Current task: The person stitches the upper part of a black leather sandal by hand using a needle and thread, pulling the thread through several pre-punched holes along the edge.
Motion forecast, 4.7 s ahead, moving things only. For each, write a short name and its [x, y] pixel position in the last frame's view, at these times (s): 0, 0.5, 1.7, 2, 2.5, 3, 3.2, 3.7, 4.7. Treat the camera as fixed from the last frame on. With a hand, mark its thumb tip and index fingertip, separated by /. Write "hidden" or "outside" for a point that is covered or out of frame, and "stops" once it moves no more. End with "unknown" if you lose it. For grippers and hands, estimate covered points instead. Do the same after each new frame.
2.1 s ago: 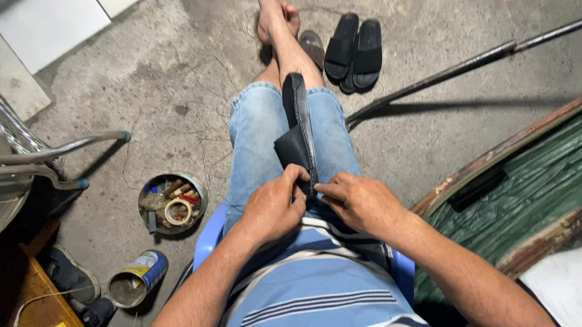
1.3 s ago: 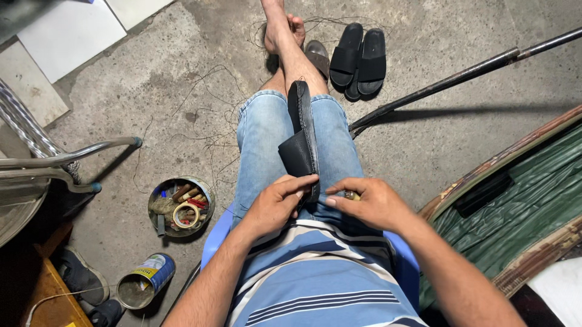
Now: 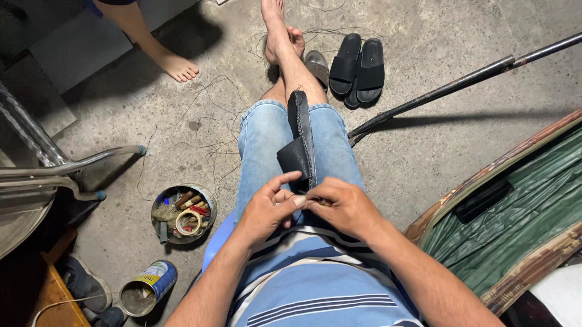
wooden-handled stitching awl: [314, 199] [399, 179] [343, 199] [350, 201] [490, 203] [481, 207] [491, 209] [494, 213] hidden
thin black thread: [305, 199] [346, 191] [333, 172] [336, 169] hidden hidden hidden hidden hidden
left hand: [302, 202]/[298, 176] [289, 213]/[298, 207] [305, 201]/[313, 191] [305, 206]/[312, 185] [189, 164]/[184, 161] [245, 181]/[242, 170] [246, 182]/[244, 171] [278, 195]/[281, 186] [314, 201]/[312, 198]
right hand: [308, 204]/[304, 196] [383, 169]/[389, 146] [326, 200]/[324, 198] [332, 204]/[332, 207] [482, 196]/[494, 192] [464, 199]/[489, 208] [468, 200]/[497, 210] [467, 203]/[501, 213] [409, 182]/[400, 166]

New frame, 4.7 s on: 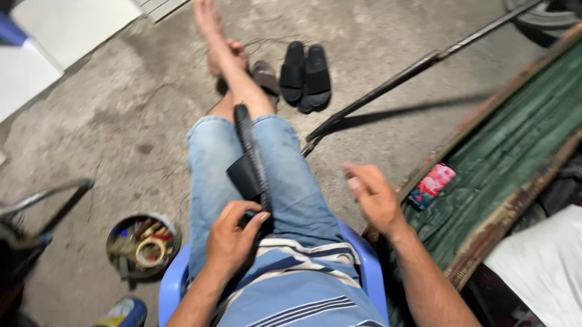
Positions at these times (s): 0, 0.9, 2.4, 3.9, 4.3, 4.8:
wooden-handled stitching awl: hidden [270, 208] [274, 212] [296, 212] [297, 211] [298, 204]
right hand: [355, 182]/[345, 168] [288, 214]/[272, 210] [285, 224]/[273, 215] [277, 215]/[278, 212] [280, 216]/[283, 214] [281, 207]/[278, 200]

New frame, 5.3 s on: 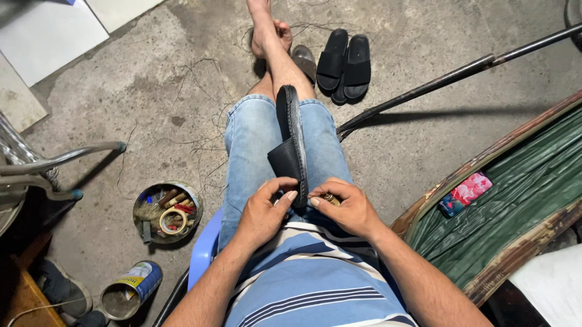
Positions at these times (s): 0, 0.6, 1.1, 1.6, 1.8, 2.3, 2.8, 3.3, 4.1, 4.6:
wooden-handled stitching awl: [330, 198] [300, 203] [425, 148] [329, 198] [330, 200] [333, 203] [305, 192] stops
thin black thread: [309, 194] [290, 203] [340, 182] [337, 169] [338, 170] [335, 177] [254, 191] [235, 185] [233, 189] [294, 196]
left hand: [294, 194]/[297, 180] [288, 209]/[285, 189] [279, 213]/[285, 209] [274, 219]/[287, 235] [302, 213]/[292, 194] [299, 215]/[302, 188] [218, 165]/[200, 151] [300, 202]/[300, 201] [290, 209]/[292, 208] [286, 197]/[284, 184]
right hand: [311, 200]/[311, 196] [299, 207]/[294, 199] [414, 139]/[428, 126] [311, 198]/[309, 194] [311, 200]/[309, 197] [312, 210]/[312, 206] [319, 200]/[307, 192] [325, 205]/[309, 196] [312, 206]/[307, 199] [312, 203]/[305, 197]

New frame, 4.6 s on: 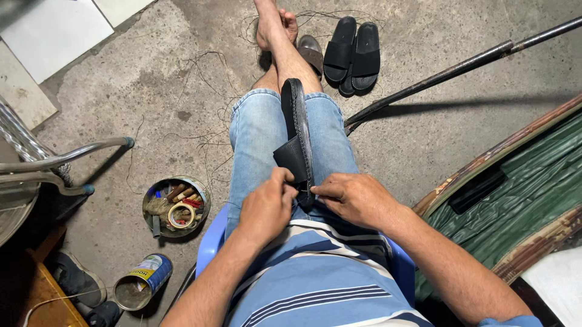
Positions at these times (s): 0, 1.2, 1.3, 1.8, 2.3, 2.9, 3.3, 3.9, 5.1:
wooden-handled stitching awl: [311, 190] [347, 194] [342, 196] [341, 193] [328, 210] [389, 185] [344, 197] [347, 204] [315, 199]
thin black thread: [302, 191] [319, 193] [319, 197] [318, 195] [316, 202] [339, 179] [352, 175] [320, 207] [244, 212]
left hand: [293, 192]/[292, 179] [311, 206]/[313, 183] [312, 209]/[315, 189] [312, 204]/[314, 194] [295, 223]/[297, 200] [288, 207]/[294, 201] [279, 239]/[283, 256] [302, 211]/[301, 194] [310, 207]/[310, 206]
right hand: [320, 198]/[313, 192] [326, 201]/[326, 184] [322, 201]/[324, 195] [321, 198]/[323, 170] [311, 220]/[312, 218] [388, 147]/[387, 155] [327, 198]/[324, 193] [328, 211]/[329, 210] [331, 209]/[320, 205]

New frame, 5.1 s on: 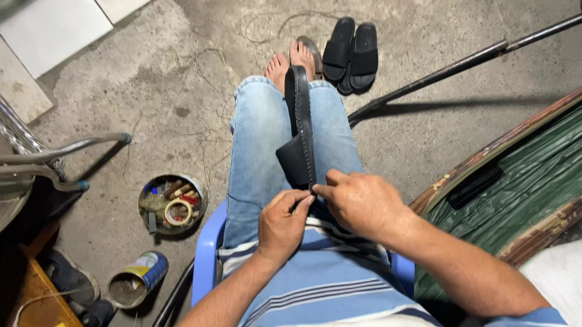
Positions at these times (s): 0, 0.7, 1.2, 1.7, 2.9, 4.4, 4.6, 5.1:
wooden-handled stitching awl: [316, 190] [315, 188] [316, 185] [316, 187] [350, 194] [448, 139] [339, 192] [339, 187]
thin black thread: [244, 202] [242, 200] [273, 194] [305, 188] [320, 189] [348, 166] [350, 165] [353, 160]
left hand: [310, 198]/[310, 196] [311, 197]/[311, 196] [299, 208]/[299, 205] [297, 192]/[294, 179] [298, 191]/[303, 179] [297, 200]/[295, 187] [297, 199]/[298, 195] [298, 192]/[295, 198]
right hand: [331, 199]/[320, 196] [331, 200]/[318, 190] [328, 199]/[322, 189] [329, 198]/[320, 190] [333, 213]/[327, 182] [434, 122]/[446, 114] [321, 189]/[314, 175] [319, 189]/[317, 186]

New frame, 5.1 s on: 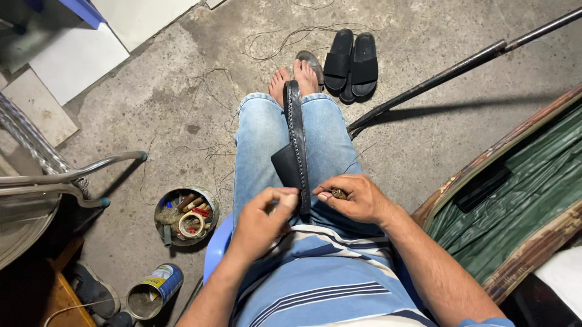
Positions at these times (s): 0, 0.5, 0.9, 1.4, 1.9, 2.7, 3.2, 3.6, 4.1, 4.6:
wooden-handled stitching awl: [337, 193] [339, 193] [327, 193] [311, 193] [313, 194] [315, 192] [313, 191] [312, 192] [312, 192] [334, 184]
thin black thread: [350, 167] [312, 196] [270, 195] hidden hidden hidden hidden [302, 195] [303, 195] [321, 187]
left hand: [298, 199]/[295, 205] [299, 203]/[308, 193] [234, 192]/[245, 191] [309, 206]/[302, 198] [310, 203]/[309, 201] [311, 202]/[313, 198] [309, 206]/[313, 202] [299, 204]/[289, 197] [303, 205]/[296, 200] [302, 192]/[305, 176]
right hand: [319, 196]/[317, 193] [321, 195]/[324, 196] [329, 180]/[319, 175] [331, 199]/[316, 193] [332, 203]/[316, 197] [326, 200]/[320, 194] [326, 201]/[315, 195] [323, 199]/[314, 194] [322, 198]/[315, 192] [360, 203]/[339, 183]

